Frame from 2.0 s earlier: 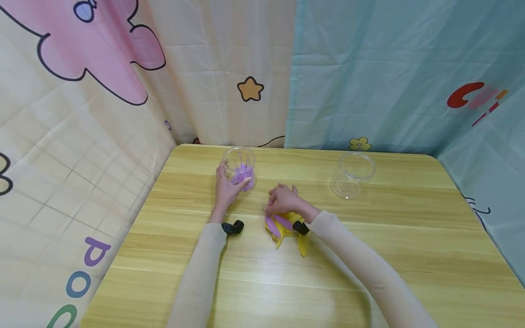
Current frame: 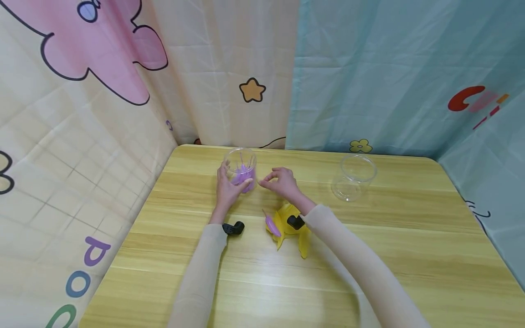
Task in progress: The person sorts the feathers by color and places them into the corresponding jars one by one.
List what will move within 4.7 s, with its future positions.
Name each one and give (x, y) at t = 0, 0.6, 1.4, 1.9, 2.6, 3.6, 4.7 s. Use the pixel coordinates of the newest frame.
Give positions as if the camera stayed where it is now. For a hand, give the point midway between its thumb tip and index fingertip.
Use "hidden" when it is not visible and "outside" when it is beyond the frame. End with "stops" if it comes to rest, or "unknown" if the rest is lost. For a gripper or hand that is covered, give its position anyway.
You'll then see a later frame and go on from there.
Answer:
purple feather: (272, 225) (271, 226) (276, 223) (266, 190) (251, 150) hidden hidden
right hand: (260, 184) (264, 215) (261, 211) (257, 174) (253, 137) (302, 155) (362, 172)

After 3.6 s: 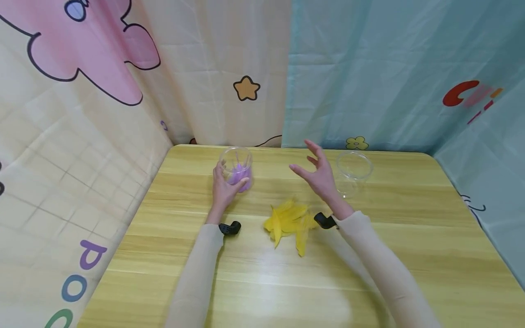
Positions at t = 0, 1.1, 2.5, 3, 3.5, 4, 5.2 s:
yellow feather: (301, 240) (301, 240) (301, 240) (301, 240) (301, 240) (301, 240) (325, 205)
left hand: (233, 169) (232, 168) (233, 168) (224, 171) (285, 192) (310, 209) (320, 178)
right hand: (298, 153) (358, 169) (351, 173) stops

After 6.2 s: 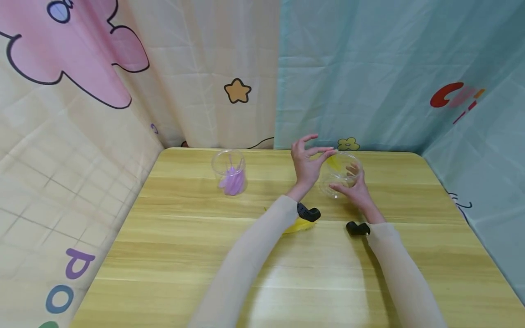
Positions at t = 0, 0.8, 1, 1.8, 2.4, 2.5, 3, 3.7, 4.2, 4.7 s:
yellow feather: (335, 164) (335, 177) (335, 177) (335, 177) (335, 177) (335, 177) hidden hidden hidden hidden
yellow feather: hidden (299, 226) (299, 226) (300, 224) (323, 180) (326, 172) (337, 158) (336, 171) hidden hidden
left hand: (332, 149) (320, 207) (321, 215) (320, 212) (324, 159) (322, 150) (327, 142) (315, 175) (314, 221) (314, 229)

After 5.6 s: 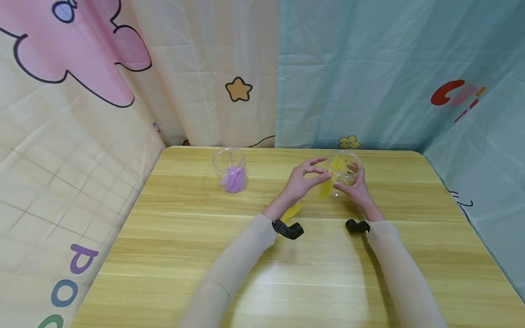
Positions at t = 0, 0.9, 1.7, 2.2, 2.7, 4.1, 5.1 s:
yellow feather: (326, 189) (341, 162) (338, 168) hidden hidden hidden hidden
yellow feather: (290, 211) (290, 211) (290, 211) (290, 211) (287, 215) (338, 156) (339, 168)
left hand: (329, 175) (334, 147) (311, 172) (305, 203) (305, 202) (327, 135) (324, 165)

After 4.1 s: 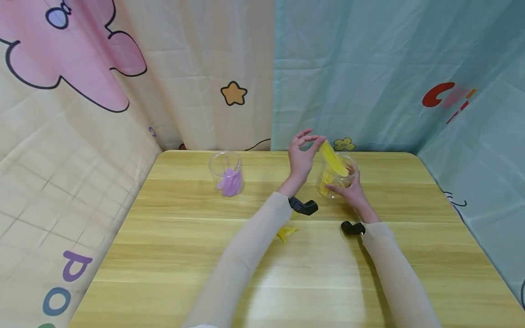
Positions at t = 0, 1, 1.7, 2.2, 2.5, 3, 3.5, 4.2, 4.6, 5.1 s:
yellow feather: (333, 159) (335, 170) hidden hidden hidden hidden hidden hidden hidden hidden
yellow feather: (286, 231) (286, 231) (286, 231) (285, 231) (297, 223) (319, 201) (329, 160) (334, 169) hidden hidden
left hand: (322, 137) (319, 167) (300, 229) (303, 230) (314, 218) (320, 181) (314, 143) (325, 156) (304, 167) (273, 190)

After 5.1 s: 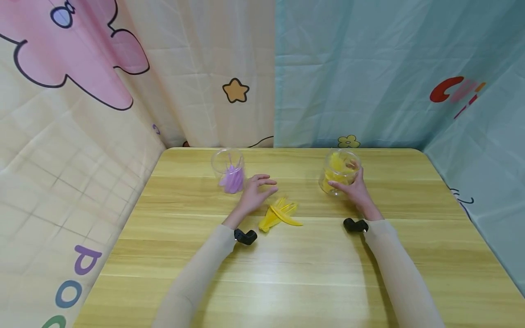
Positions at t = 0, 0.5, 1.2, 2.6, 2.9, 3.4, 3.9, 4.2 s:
yellow feather: (285, 218) (284, 218) (292, 207) (338, 164) (337, 165) hidden hidden hidden
left hand: (275, 187) (266, 199) (271, 192) (332, 162) (317, 166) (293, 191) (296, 202) (296, 200)

